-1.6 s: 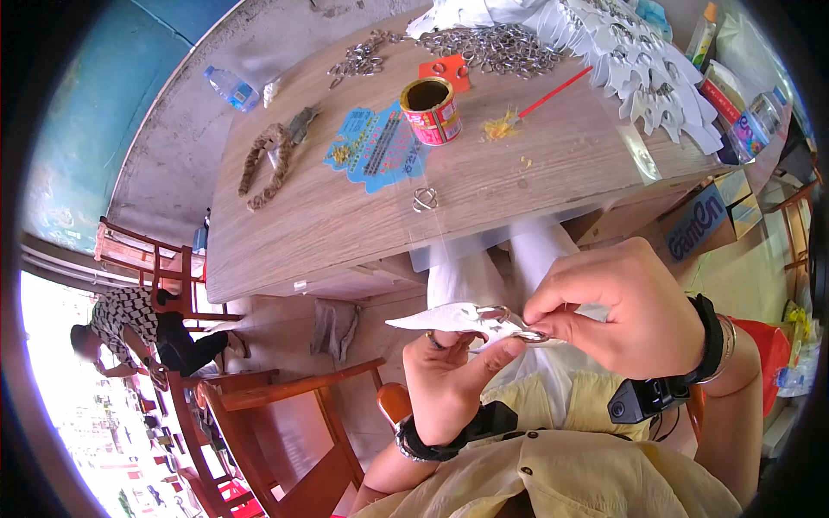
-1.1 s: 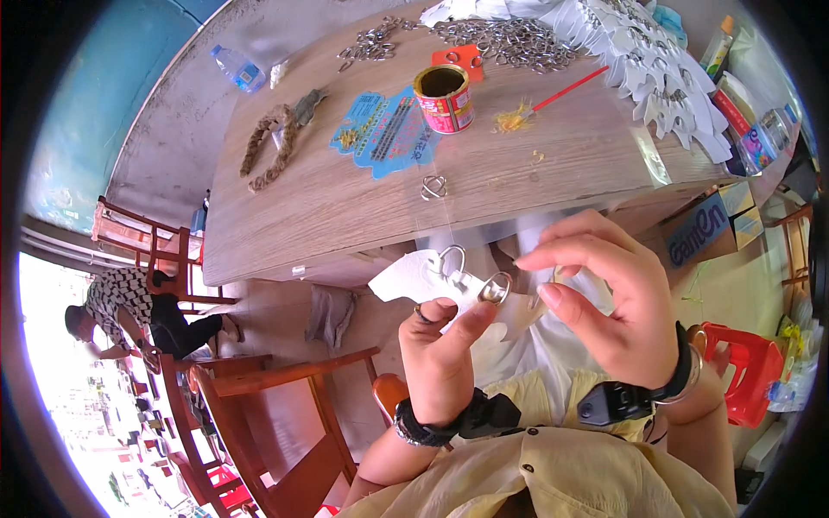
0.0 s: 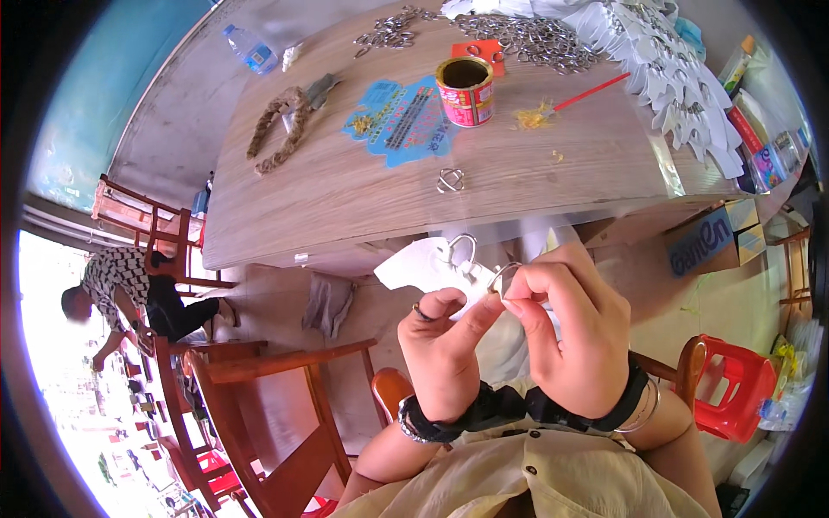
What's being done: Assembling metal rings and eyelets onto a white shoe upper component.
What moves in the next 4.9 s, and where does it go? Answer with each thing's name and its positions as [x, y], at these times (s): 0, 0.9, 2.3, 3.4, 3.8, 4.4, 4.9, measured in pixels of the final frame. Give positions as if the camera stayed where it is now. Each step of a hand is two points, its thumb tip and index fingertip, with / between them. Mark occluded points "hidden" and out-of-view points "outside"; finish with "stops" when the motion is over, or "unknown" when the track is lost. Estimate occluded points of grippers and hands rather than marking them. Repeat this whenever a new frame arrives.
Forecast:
white shoe upper piece: [453, 275] [445, 293] [453, 311] [514, 242] [505, 252] [513, 246] [531, 247]
left hand: [493, 308]/[473, 293] [498, 316]/[472, 284] [499, 310]/[469, 289] [508, 345]/[510, 291] [496, 307]/[507, 316] [501, 303]/[501, 296] [500, 299]/[510, 305]
right hand: [516, 300]/[525, 292] [511, 296]/[524, 288] [506, 313]/[510, 305] [540, 299]/[542, 284] [532, 311]/[528, 303] [532, 308]/[532, 295] [533, 315]/[530, 291]

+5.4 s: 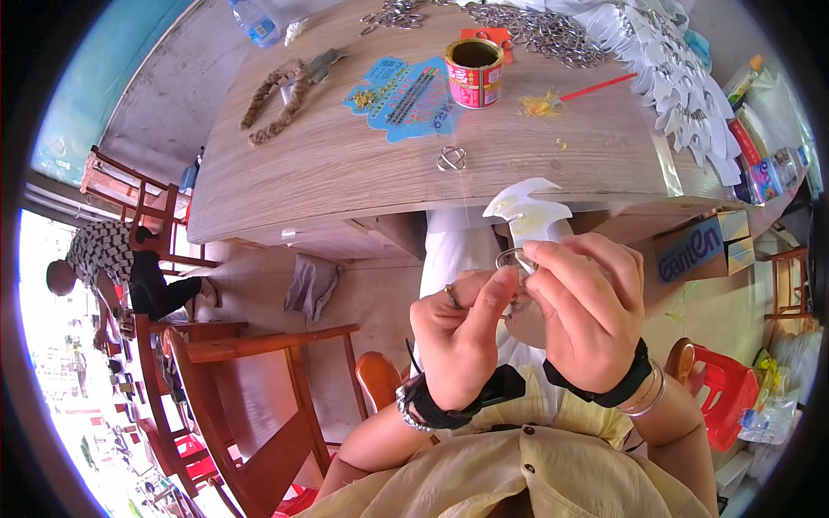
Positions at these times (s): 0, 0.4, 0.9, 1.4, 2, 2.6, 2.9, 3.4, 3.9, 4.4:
white shoe upper piece: [534, 225] [530, 223] [521, 224] [522, 228] [545, 247] [535, 226] [532, 225] [543, 235] [540, 229] [536, 221]
silver metal ring: [514, 260] [508, 257] [502, 249] [497, 262] [512, 281] [525, 283] [521, 280] [515, 262] [519, 265] [524, 267]
left hand: [501, 277]/[517, 286] [491, 275]/[508, 284] [490, 275]/[506, 273] [487, 296]/[501, 293] [504, 306]/[492, 302] [501, 302]/[504, 299] [502, 297]/[506, 298] [501, 290]/[493, 291] [516, 293]/[504, 289] [520, 298]/[515, 291]
right hand: [541, 294]/[541, 269] [541, 298]/[537, 279] [536, 303]/[524, 282] [551, 314]/[522, 292] [545, 341]/[558, 316] [535, 289]/[559, 279] [541, 286]/[557, 283] [541, 288]/[562, 286] [545, 280]/[564, 278] [556, 272]/[553, 265]

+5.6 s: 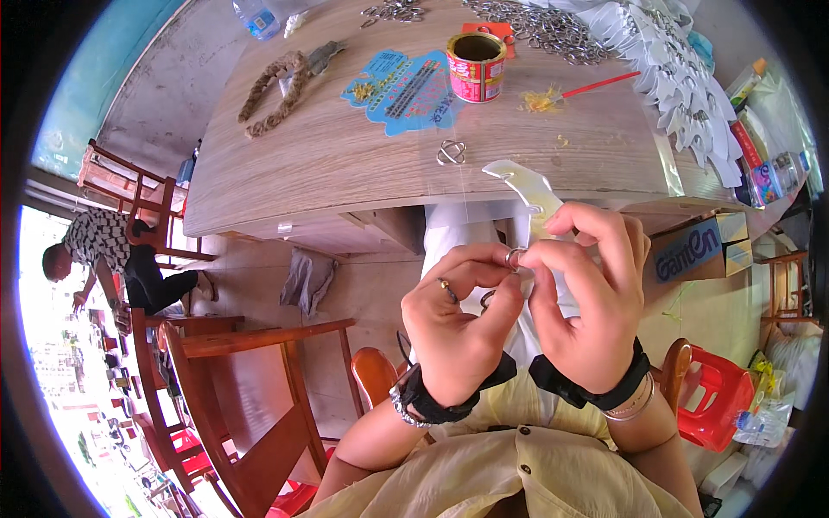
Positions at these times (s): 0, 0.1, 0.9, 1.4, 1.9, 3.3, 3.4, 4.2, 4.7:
white shoe upper piece: [540, 214] [538, 213] [534, 226] [537, 227] [540, 230] [549, 241] [550, 240] [556, 227] [557, 287]
silver metal ring: [518, 259] [517, 260] [528, 265] [525, 265] [524, 266] [525, 287] [526, 287] [532, 301] [541, 308]
left hand: [509, 280]/[510, 278] [508, 281]/[511, 276] [510, 294]/[514, 279] [508, 288]/[513, 281] [509, 290]/[512, 285] [497, 317]/[505, 323] [497, 317]/[505, 323] [503, 323]/[504, 325] [507, 331]/[514, 321]
right hand: [546, 276]/[542, 260] [540, 282]/[540, 266] [543, 273]/[564, 261] [546, 275]/[553, 265] [541, 282]/[549, 274] [559, 274]/[575, 273] [559, 274]/[576, 273] [565, 288]/[552, 274] [568, 310]/[561, 298]

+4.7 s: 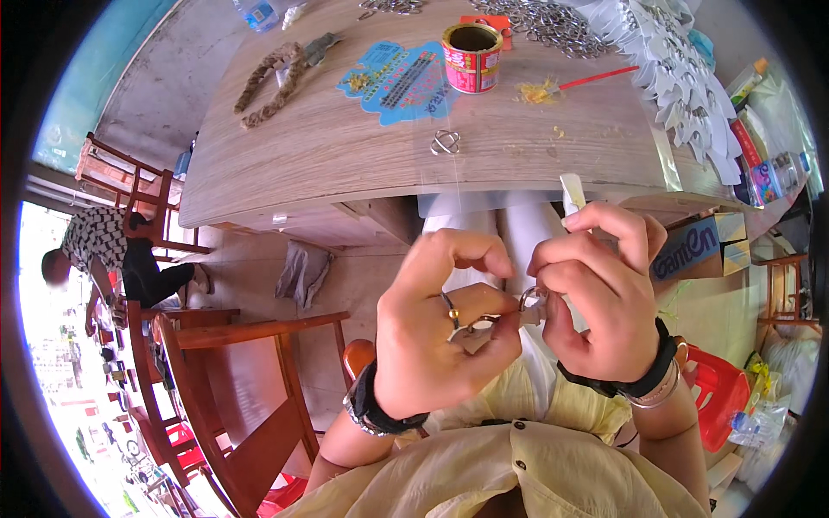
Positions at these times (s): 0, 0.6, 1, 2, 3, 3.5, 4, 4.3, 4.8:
white shoe upper piece: [551, 278] [550, 346] [539, 340] [546, 344] [552, 344] [553, 348] [557, 353] [564, 356] [565, 363]
silver metal ring: [534, 299] [544, 324] [544, 320] [555, 356] [562, 364] [568, 359] [570, 358] [577, 356] [575, 350]
left hand: [498, 322]/[505, 312] [520, 337]/[533, 324] [505, 341]/[515, 330] [518, 369]/[518, 364] [523, 374]/[528, 369] [530, 374]/[536, 368] [532, 371]/[542, 366] [545, 371]/[555, 360] [543, 367]/[555, 358]
right hand: [561, 302]/[554, 289] [564, 338]/[562, 328] [572, 328]/[572, 317] [576, 361]/[573, 358] [578, 356]/[577, 360] [584, 355]/[577, 361] [586, 348]/[575, 359] [594, 349]/[584, 361] [590, 343]/[586, 354]

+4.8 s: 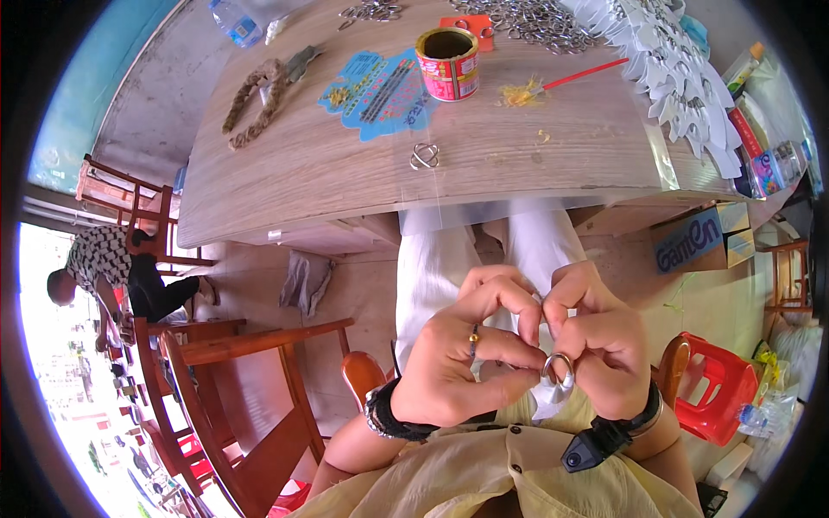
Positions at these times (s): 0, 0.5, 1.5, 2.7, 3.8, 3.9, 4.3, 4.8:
white shoe upper piece: [548, 382] [545, 381] [531, 374] [478, 196] [547, 170] [546, 169] [562, 162] [558, 167]
silver metal ring: [558, 369] [553, 361] [536, 351] [514, 242] [564, 192] stops
left hand: [525, 385]/[536, 378] [519, 381]/[531, 371] [509, 369]/[508, 364] [500, 263]/[487, 239] [549, 183]/[560, 162] [549, 183]/[559, 163] [551, 185]/[550, 170] [545, 181]/[536, 170]
right hand: [574, 361]/[568, 374] [578, 350]/[573, 358] [569, 348]/[557, 350] [519, 239]/[525, 215] [586, 180]/[577, 165] [585, 181]/[577, 166] [575, 188]/[582, 173] [577, 179]/[583, 168]

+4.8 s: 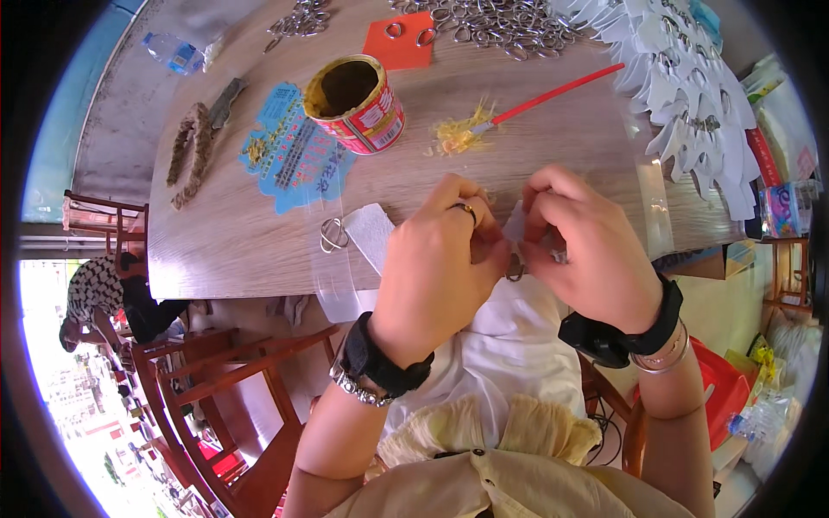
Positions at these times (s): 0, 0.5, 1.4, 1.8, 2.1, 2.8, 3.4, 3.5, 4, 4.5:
white shoe upper piece: [513, 233] [515, 230] [519, 224] [517, 216] [519, 215] [497, 230] [456, 229] [463, 232] [471, 238] [470, 233]
silver metal ring: [514, 269] [518, 266] [516, 260] [517, 250] [520, 248] [511, 251] hidden hidden hidden hidden
left hand: [495, 251]/[483, 237] [501, 247]/[484, 240] [498, 241]/[504, 223] [494, 229]/[495, 207] [485, 226]/[494, 210] [473, 259]/[492, 232] [485, 276]/[494, 230] [490, 272]/[498, 232] [511, 275]/[500, 250] [518, 268]/[509, 231]
right hand: [537, 247]/[546, 235] [537, 239]/[549, 234] [536, 239]/[535, 232] [545, 236]/[530, 235] [544, 232]/[525, 230] [536, 270]/[522, 239] [536, 280]/[529, 232] [542, 268]/[528, 229] [542, 251]/[531, 226] [539, 250]/[531, 227]

